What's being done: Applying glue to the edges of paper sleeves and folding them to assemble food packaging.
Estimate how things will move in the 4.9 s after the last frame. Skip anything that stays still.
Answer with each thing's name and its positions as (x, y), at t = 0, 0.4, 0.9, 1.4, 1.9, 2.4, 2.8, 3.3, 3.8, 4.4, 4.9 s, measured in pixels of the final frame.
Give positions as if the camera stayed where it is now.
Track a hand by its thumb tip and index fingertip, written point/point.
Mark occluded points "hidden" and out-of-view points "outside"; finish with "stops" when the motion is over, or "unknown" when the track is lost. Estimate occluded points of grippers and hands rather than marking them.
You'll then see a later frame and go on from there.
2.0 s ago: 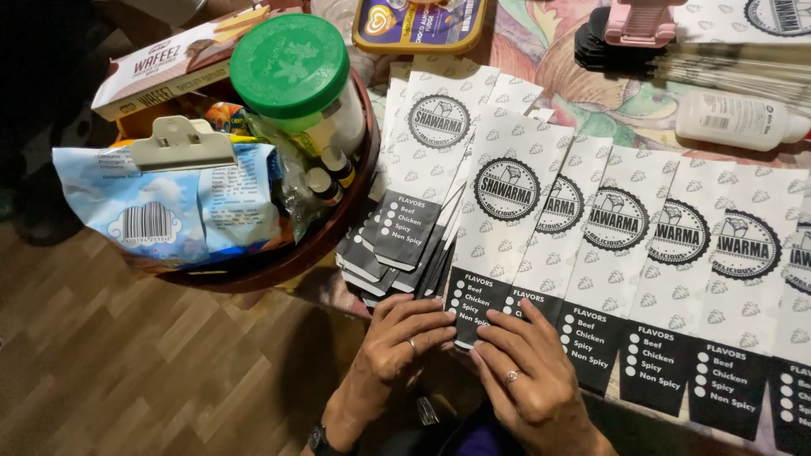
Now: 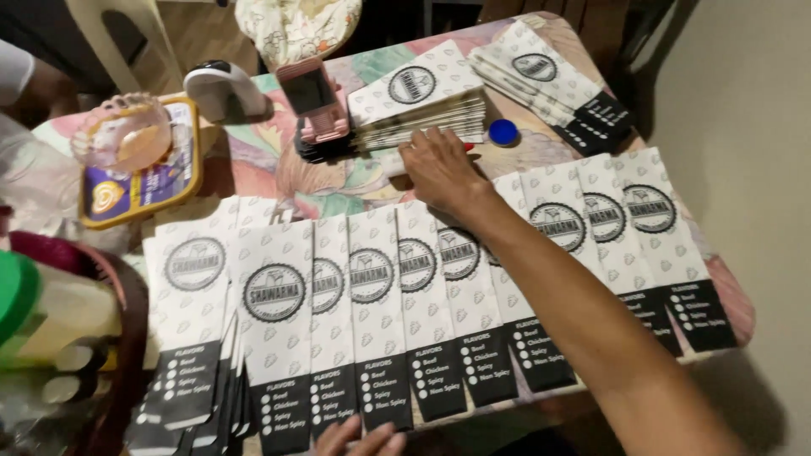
white glue bottle with red nozzle: (421, 158) (750, 183) outside outside outside outside outside outside outside (807, 363) outside
left hand: (423, 449)/(420, 428) (617, 355)/(628, 337) (719, 343)/(708, 323) (701, 351)/(706, 313) (684, 346)/(696, 318) (692, 356)/(698, 320) (714, 342)/(708, 320) (729, 354)/(702, 322) (746, 356)/(708, 316) (678, 373)/(653, 339) (682, 371)/(660, 339)
right hand: (432, 170)/(405, 147) (700, 215)/(700, 186) outside (772, 371)/(799, 348) (757, 375)/(779, 353) (763, 380)/(783, 354) (798, 381)/outside (792, 378)/outside outside (736, 381)/(755, 357) (750, 378)/(773, 355)

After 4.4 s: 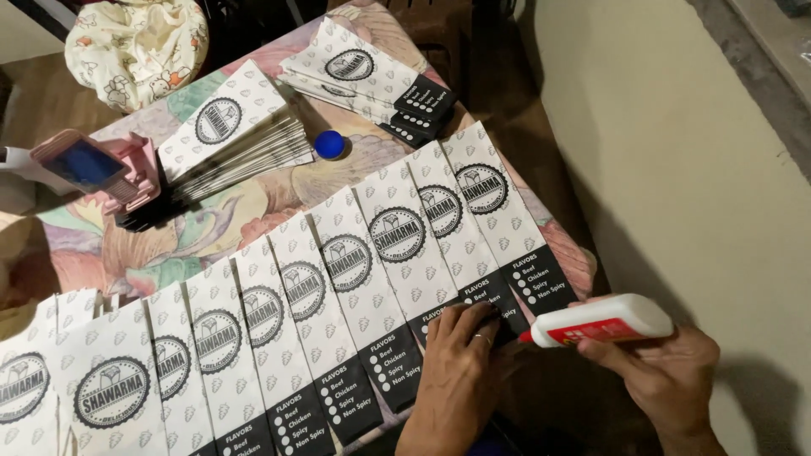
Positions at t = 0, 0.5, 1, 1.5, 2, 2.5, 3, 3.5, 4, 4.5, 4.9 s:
white glue bottle with red nozzle: (601, 324) (612, 319) (568, 330) (632, 320) (532, 350) (568, 342) (529, 348) (519, 351) (538, 347) (455, 377) (500, 362)
left hand: (525, 349)/(500, 320) (527, 347)/(504, 321) (525, 353)/(503, 321) (497, 345)/(485, 321) (462, 387)/(454, 349) (454, 369)/(453, 348) (466, 374)/(452, 345) (442, 373)/(450, 344) (412, 392)/(403, 372) (422, 416)/(404, 371) (396, 391)/(400, 374)
right hand: (580, 341)/(594, 311) (587, 336)/(606, 307) (554, 349)/(571, 321) (622, 334)/(642, 316) (509, 372)/(522, 336) (547, 356)/(564, 332) (511, 368)/(522, 334) (504, 370)/(512, 338) (524, 359)/(545, 322) (443, 400)/(454, 355) (481, 379)/(499, 342)

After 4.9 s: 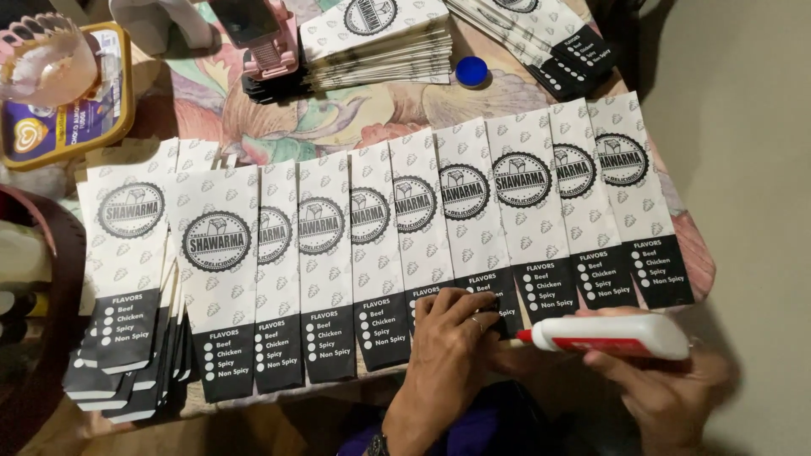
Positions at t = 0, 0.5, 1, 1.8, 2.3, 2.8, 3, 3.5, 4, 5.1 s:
white glue bottle with red nozzle: (608, 337) (622, 330) (549, 334) (498, 339) (541, 338) (543, 336) (565, 337) (458, 348) (487, 347) (415, 353)
left hand: (490, 333)/(499, 319) (485, 348)/(497, 313) (425, 377)/(433, 330) (423, 384)/(427, 327) (429, 352)/(427, 327) (413, 372)/(425, 322) (385, 357)/(399, 316) (372, 381)/(372, 346) (375, 364)/(369, 348) (327, 392)/(318, 354)
right hand: (582, 347)/(611, 318) (602, 341)/(641, 303) (533, 349)/(563, 337) (478, 361)/(493, 329) (520, 348)/(545, 325) (524, 347)/(560, 315) (546, 342)/(581, 322) (438, 375)/(453, 331) (466, 369)/(479, 333) (399, 377)/(415, 339)

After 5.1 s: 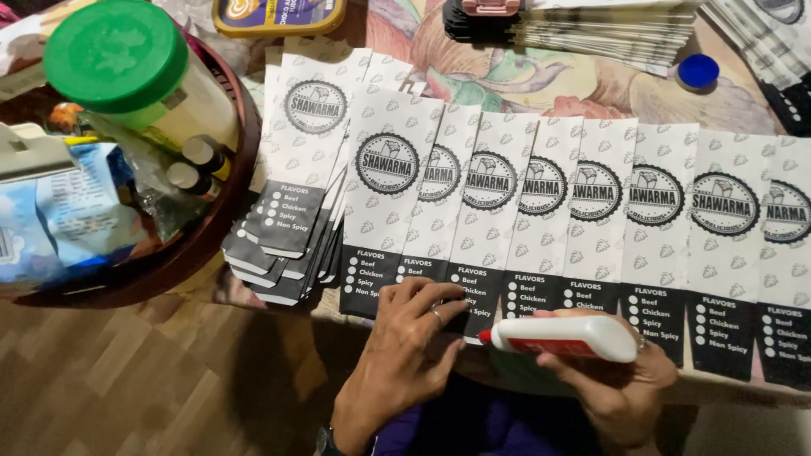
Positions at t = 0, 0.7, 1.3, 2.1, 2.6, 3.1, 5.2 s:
white glue bottle with red nozzle: (563, 338) (581, 343) (549, 338) (551, 327) (460, 310) (506, 322) (449, 292)
left hand: (461, 343)/(468, 304) (463, 323)/(465, 303) (438, 329)/(464, 296) (421, 310)/(416, 293) (402, 336)/(411, 293) (408, 319)/(410, 299) (364, 324)/(363, 287)
right hand: (539, 355)/(565, 324) (564, 372)/(570, 328) (522, 353)/(547, 324) (548, 347)/(533, 344) (441, 332)/(452, 299) (478, 339)/(496, 305) (480, 276)/(401, 307)

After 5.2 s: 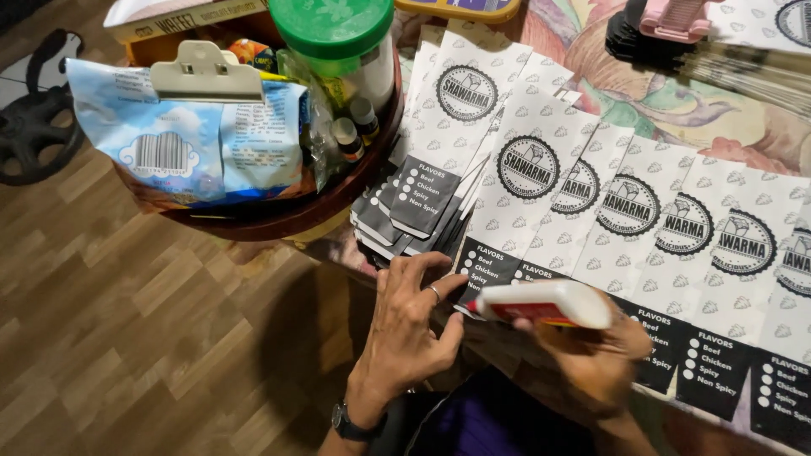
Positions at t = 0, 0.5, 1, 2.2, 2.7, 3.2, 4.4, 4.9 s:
white glue bottle with red nozzle: (542, 305) (554, 313) (601, 328) (750, 101) (741, 114) stops
left hand: (457, 315)/(464, 279) (459, 301)/(464, 277) (442, 303)/(471, 271) (560, 368)/(558, 366) outside outside outside outside
right hand: (583, 298)/(492, 308) (550, 326)/(536, 304) (588, 336)/(614, 331) (797, 121)/outside outside outside outside outside

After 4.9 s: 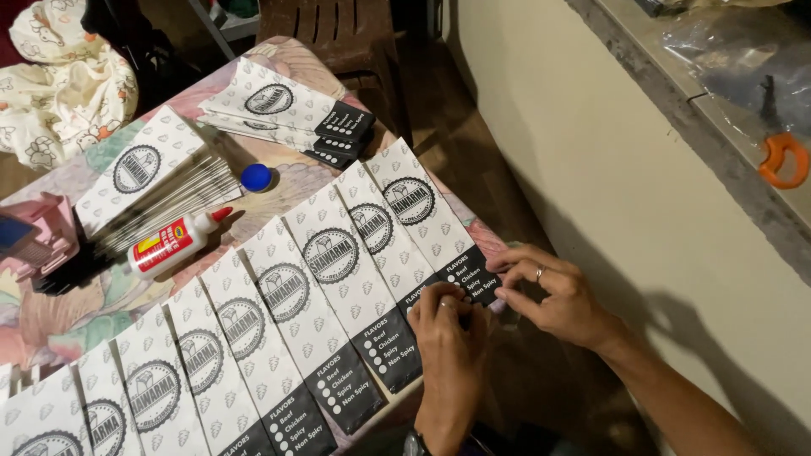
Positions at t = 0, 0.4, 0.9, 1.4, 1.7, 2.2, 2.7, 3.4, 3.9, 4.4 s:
left hand: (475, 305)/(470, 312) (478, 309)/(465, 306) (478, 313)/(464, 298) (478, 331)/(466, 306) (442, 356)/(420, 341) (427, 369)/(433, 355) (429, 373)/(432, 361) (429, 345)/(422, 346) (434, 342)/(420, 334) (429, 367)/(423, 340)
right hand: (498, 287)/(508, 292) (492, 281)/(495, 271) (496, 279)/(494, 273) (502, 274)/(489, 269) (466, 339)/(448, 324) (467, 341)/(458, 334) (482, 334)/(461, 336) (440, 331)/(445, 313) (445, 318)/(443, 314) (449, 316)/(439, 311)

